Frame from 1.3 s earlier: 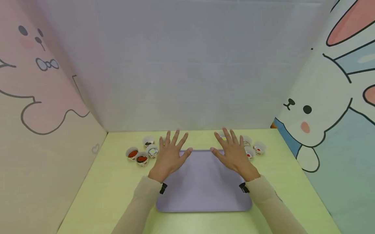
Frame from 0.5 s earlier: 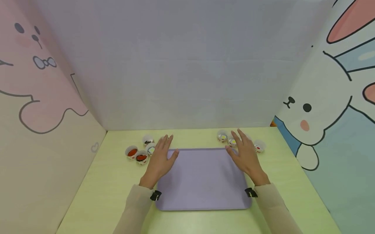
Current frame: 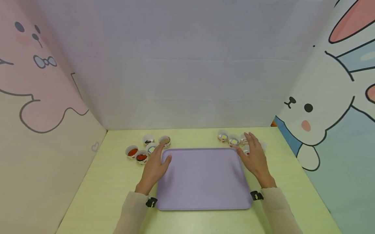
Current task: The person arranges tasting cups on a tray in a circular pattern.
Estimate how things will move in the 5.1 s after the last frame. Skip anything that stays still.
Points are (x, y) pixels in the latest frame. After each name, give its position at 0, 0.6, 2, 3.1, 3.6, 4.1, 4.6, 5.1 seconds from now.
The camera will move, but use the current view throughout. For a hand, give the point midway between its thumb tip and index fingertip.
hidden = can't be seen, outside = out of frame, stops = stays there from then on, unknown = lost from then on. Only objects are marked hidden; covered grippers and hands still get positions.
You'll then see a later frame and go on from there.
small white cup with red piece: (247, 151) (247, 151) (247, 151) (248, 152) (248, 152) (251, 151) (251, 145) (243, 144)
left hand: (168, 149) (163, 157) (159, 167) stops
right hand: (240, 140) (250, 143) (251, 151) (247, 150) (246, 151) (249, 149) (249, 144) (241, 142)

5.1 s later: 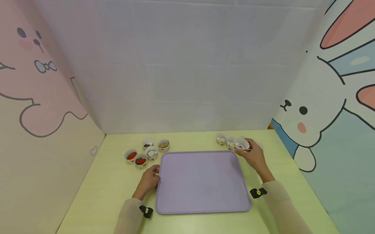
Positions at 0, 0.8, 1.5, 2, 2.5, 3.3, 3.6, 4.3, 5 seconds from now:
small white cup with red piece: (241, 146) (218, 150) (205, 152) (201, 154) (199, 156) stops
right hand: (239, 144) (216, 149) (203, 153) (199, 155) (197, 156) (197, 156) (200, 152) (213, 144) (236, 139)

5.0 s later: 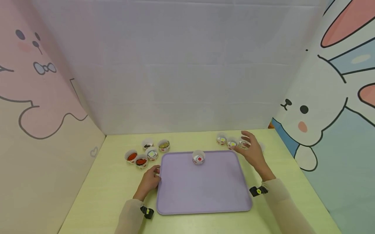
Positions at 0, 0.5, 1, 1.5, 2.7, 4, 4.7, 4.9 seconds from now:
right hand: (237, 139) (252, 137) (261, 139) (261, 143) (258, 146) (259, 146) (259, 143) (257, 142)

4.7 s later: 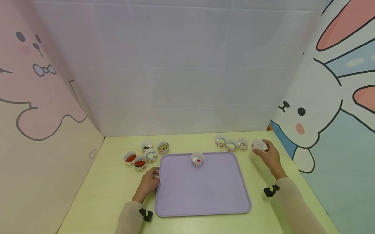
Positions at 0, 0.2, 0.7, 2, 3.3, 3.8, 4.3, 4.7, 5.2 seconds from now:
small white cup with red piece: (260, 146) (258, 145) (250, 146) (222, 158) (212, 164) stops
right hand: (257, 145) (256, 144) (248, 144) (220, 157) (209, 164) (209, 162) (212, 159) (216, 151) (223, 142)

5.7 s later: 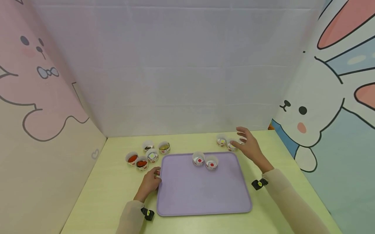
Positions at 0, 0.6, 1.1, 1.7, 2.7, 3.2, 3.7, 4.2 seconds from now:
right hand: (233, 135) (241, 130) (244, 131) (245, 138) (244, 141) stops

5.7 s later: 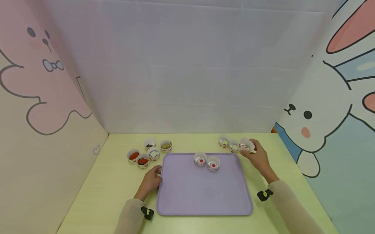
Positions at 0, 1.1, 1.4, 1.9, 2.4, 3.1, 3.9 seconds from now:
small white cup with pale pink piece: (247, 146) (229, 162) (228, 166) (224, 172) stops
right hand: (244, 145) (227, 160) (225, 165) (222, 172) (220, 174) (221, 172) (228, 157)

